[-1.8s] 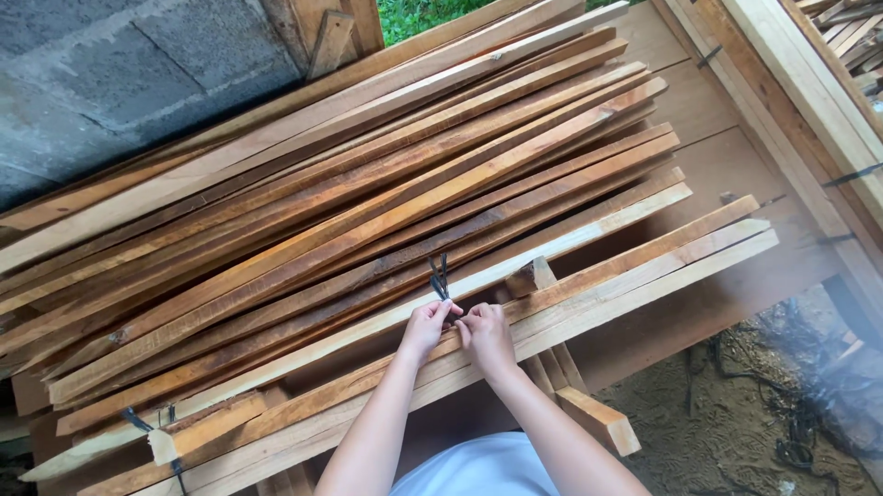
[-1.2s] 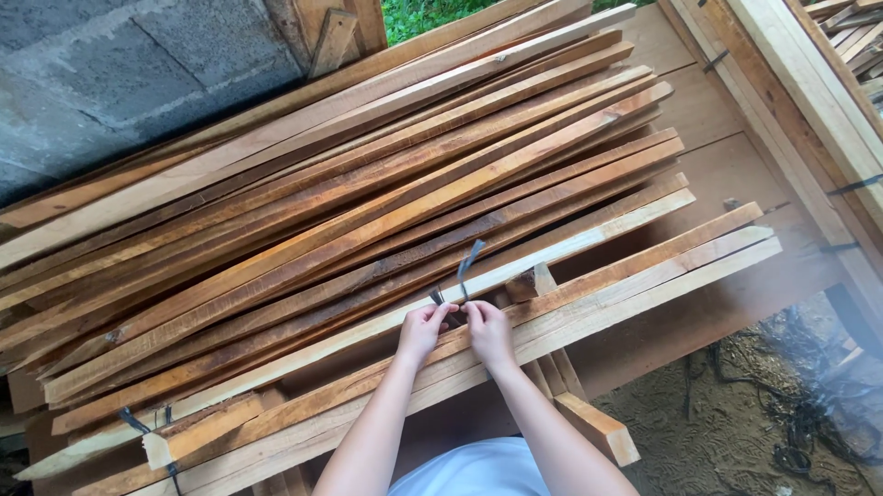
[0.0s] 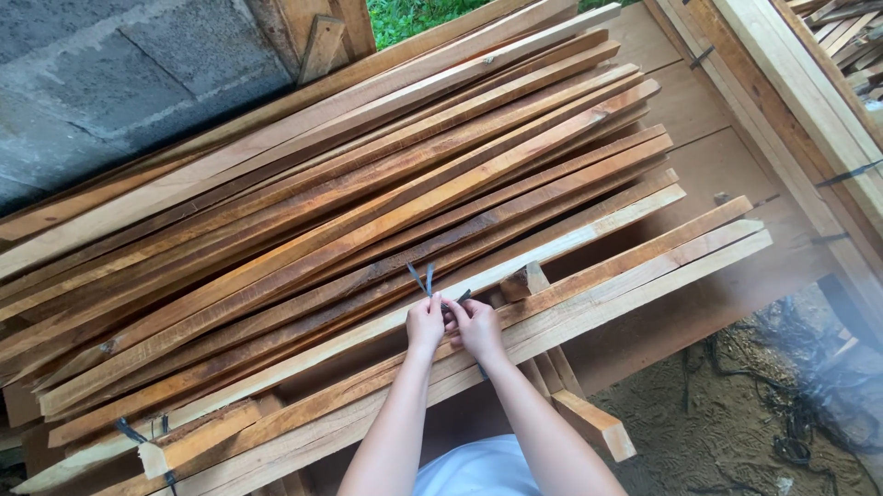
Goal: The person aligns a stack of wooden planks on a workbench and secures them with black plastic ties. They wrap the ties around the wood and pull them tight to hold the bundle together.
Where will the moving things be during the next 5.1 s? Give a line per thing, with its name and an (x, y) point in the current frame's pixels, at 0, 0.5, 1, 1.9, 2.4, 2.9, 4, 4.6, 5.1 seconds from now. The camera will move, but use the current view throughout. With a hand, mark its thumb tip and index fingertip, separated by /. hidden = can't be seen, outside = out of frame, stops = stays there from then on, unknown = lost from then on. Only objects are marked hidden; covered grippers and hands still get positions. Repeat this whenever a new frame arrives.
black plastic tie: (444, 296) (457, 305) (450, 308) (453, 308) (454, 323) stops
left hand: (441, 294)/(450, 308) (459, 311)/(456, 309) (460, 313)/(458, 311) (451, 300)/(453, 306) (445, 302)/(447, 299) (443, 297)/(445, 303) (449, 308)/(460, 320) (445, 304)/(447, 312) (445, 314)/(454, 322)
right hand: (450, 303)/(446, 313) (462, 300)/(465, 305) (467, 317)/(462, 318) (454, 317)/(451, 322) (466, 355)/(462, 349) (465, 353)/(463, 348) (461, 349)/(462, 357) (468, 363)/(462, 354) (455, 330)/(468, 324)

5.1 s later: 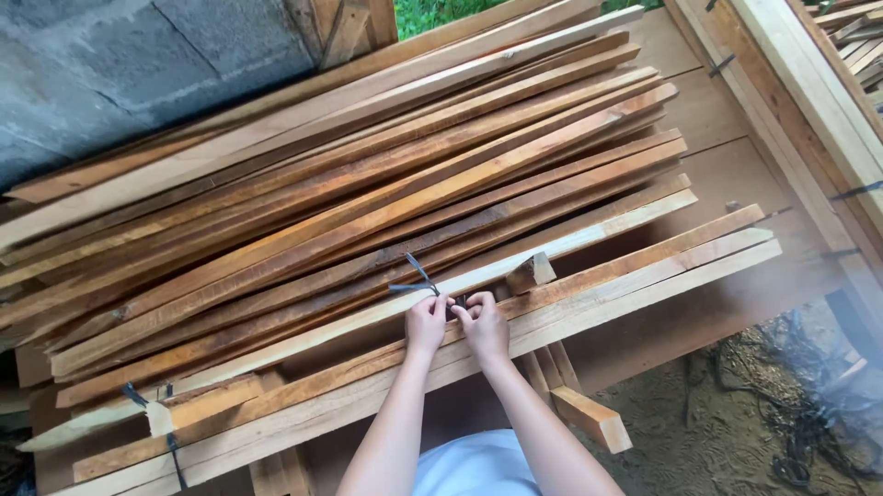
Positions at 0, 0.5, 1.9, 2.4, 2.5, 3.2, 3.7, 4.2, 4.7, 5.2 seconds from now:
left hand: (445, 296)/(453, 305) (457, 293)/(465, 309) (461, 319)/(460, 309) (459, 316)/(459, 309) (458, 316)/(458, 308) (455, 317)/(458, 311) (457, 318)/(460, 313) (460, 314)/(461, 311) stops
right hand: (455, 312)/(467, 307) (460, 314)/(456, 318) (464, 310)/(459, 308) (459, 322)/(457, 317) (461, 321)/(456, 315) (467, 320)/(461, 310) (464, 319)/(460, 322) (465, 320)/(458, 322) (449, 322)/(464, 327) (464, 319)/(467, 322)

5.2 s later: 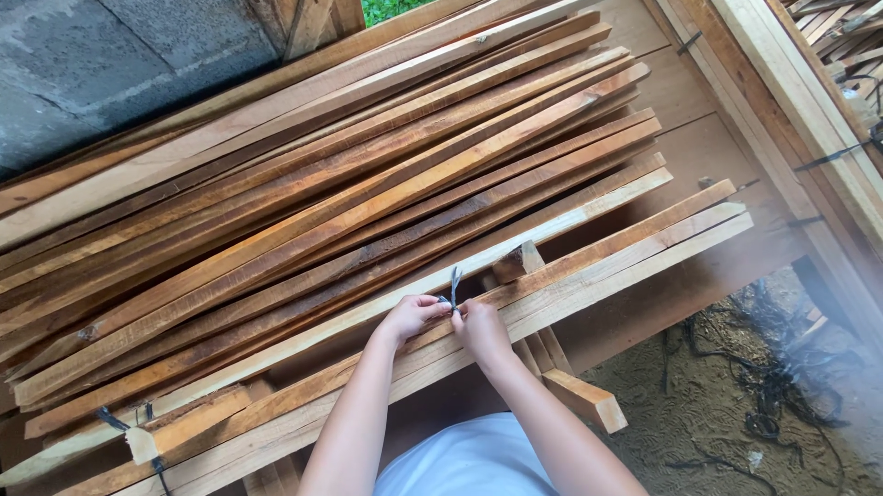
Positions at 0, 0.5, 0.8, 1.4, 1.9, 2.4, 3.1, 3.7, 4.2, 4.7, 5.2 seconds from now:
bundle of wooden planks: (429, 355) (429, 355) (429, 355) (429, 355) (429, 355) (397, 380) (378, 407) (390, 444) (387, 447) (396, 442) (395, 441)
black plastic tie: (454, 304) (454, 312) (457, 309) (459, 308) (457, 306) (466, 315) (478, 336) (492, 405) (492, 403) (498, 397) (498, 395)
left hand: (451, 309)/(451, 307) (450, 302)/(447, 302) (450, 297)/(448, 298) (460, 304)/(456, 309) (452, 295)/(449, 299) (360, 375)/(318, 357) (387, 420)/(344, 386) (387, 462)/(346, 418) (388, 463)/(347, 421) (396, 458)/(354, 418) (402, 457)/(361, 416)
right hand: (456, 316)/(458, 319) (456, 333)/(464, 341) (462, 327)/(469, 338) (451, 322)/(460, 334) (456, 320)/(465, 333) (383, 348)/(400, 342) (378, 396)/(409, 353) (417, 466)/(411, 397) (417, 461)/(410, 399) (414, 439)/(417, 395) (410, 439)/(414, 397)

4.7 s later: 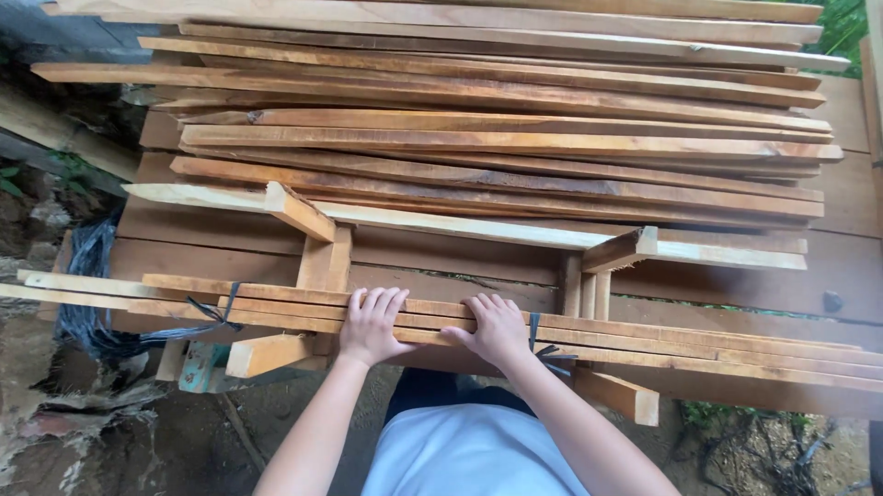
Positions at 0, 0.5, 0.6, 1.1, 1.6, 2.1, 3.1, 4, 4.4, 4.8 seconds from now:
bundle of wooden planks: (433, 325) (433, 323) (429, 323) (424, 323) (423, 318) (441, 337) (406, 320) (427, 328) (435, 331) (425, 299)
black plastic tie: (534, 342) (535, 340) (533, 342) (526, 341) (532, 352) (538, 362) (512, 311) (521, 352) (530, 351) (529, 328)
left hand: (417, 343)/(406, 291) (423, 344)/(413, 292) (418, 347)/(412, 294) (413, 344)/(408, 294) (423, 337)/(409, 292) (398, 318)/(415, 330) (275, 289)/(327, 307) (311, 301)/(328, 327) (322, 318)/(339, 329) (351, 295)/(365, 300)
right hand: (447, 332)/(465, 304) (443, 330)/(463, 303) (441, 329)/(462, 303) (436, 328)/(458, 303) (429, 317)/(456, 304) (445, 308)/(473, 319) (299, 300)/(336, 295) (465, 323)/(479, 314) (458, 305)/(481, 317) (462, 289)/(506, 301)

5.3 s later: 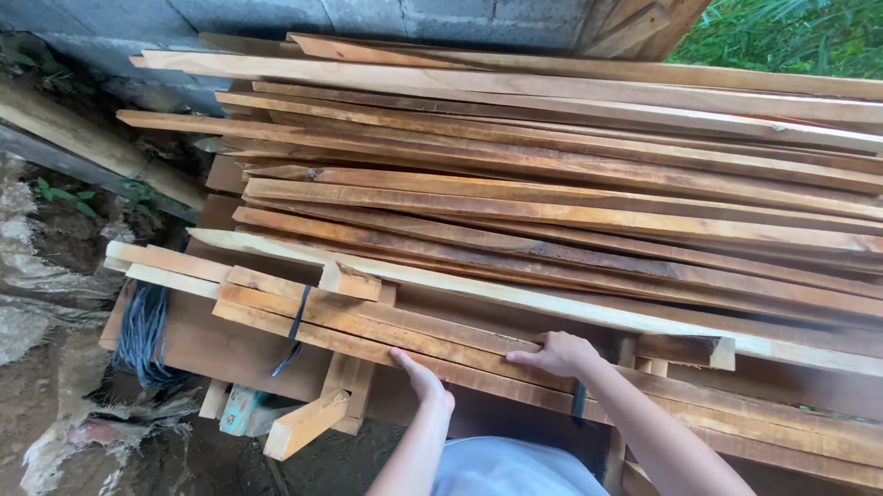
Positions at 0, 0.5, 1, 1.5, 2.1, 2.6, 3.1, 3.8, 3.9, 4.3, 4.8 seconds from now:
bundle of wooden planks: (483, 364) (482, 362) (486, 356) (481, 359) (471, 348) (458, 353) (472, 370) (468, 401) (469, 403) (462, 401) (418, 395)
black plastic tie: (579, 400) (582, 392) (581, 389) (577, 392) (582, 348) (573, 347) (582, 386) (583, 406) (583, 409) (584, 421) (560, 414)
left hand: (390, 354)/(407, 356) (390, 338)/(416, 361) (398, 342)/(412, 366) (431, 335)/(436, 354) (363, 345)/(389, 355) (363, 352)/(391, 352) (360, 372)/(395, 379) (387, 413)/(411, 403) (390, 407)/(411, 398) (366, 387)/(379, 386) (355, 386)/(359, 384)
right hand: (505, 361)/(537, 348) (505, 360)/(531, 352) (525, 337)/(545, 340) (551, 342)/(567, 346) (448, 330)/(468, 320) (448, 329)/(474, 332) (464, 383)/(497, 350) (457, 393)/(481, 372) (454, 392)/(476, 371) (358, 384)/(382, 368) (325, 379)/(352, 356)

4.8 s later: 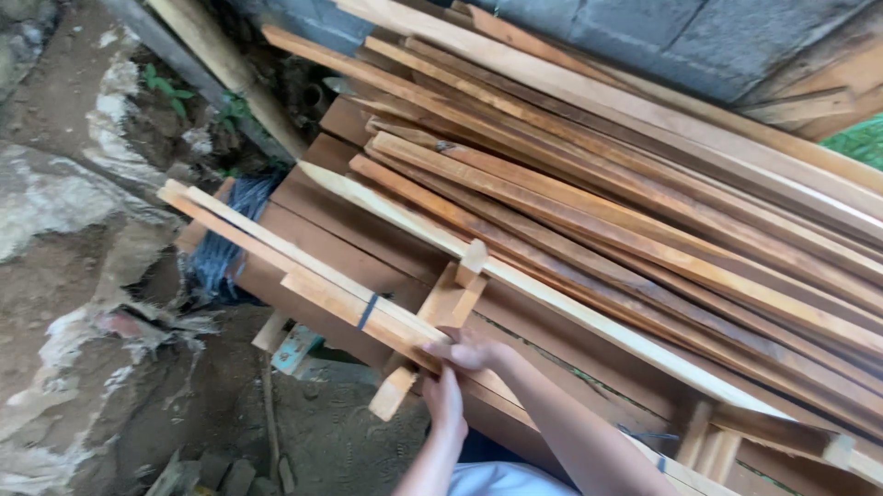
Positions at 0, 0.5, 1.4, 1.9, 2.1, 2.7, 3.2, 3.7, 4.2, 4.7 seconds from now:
bundle of wooden planks: (504, 393) (514, 389) (565, 421) (560, 413) (551, 413) (559, 407) (585, 390) (594, 391) (580, 380) (571, 376)
black plastic tie: (661, 463) (670, 456) (677, 486) (671, 484) (666, 485) (677, 482) (700, 465) (699, 458) (688, 436) (677, 422)
left hand: (443, 362)/(439, 361) (456, 354)/(445, 351) (603, 443)/(603, 449) (531, 448)/(553, 429) (524, 432)/(544, 419) (533, 426)/(543, 429) (601, 378)/(568, 392) (587, 358)/(575, 387) (576, 363)/(573, 381) (557, 378)/(548, 381)
right hand: (426, 348)/(440, 332) (453, 341)/(464, 344) (622, 444)/(598, 434) (584, 395)/(567, 389) (569, 394)/(564, 406) (584, 395)/(571, 397) (623, 391)/(644, 404) (628, 375)/(639, 392) (635, 384)/(636, 384) (648, 407)/(655, 392)

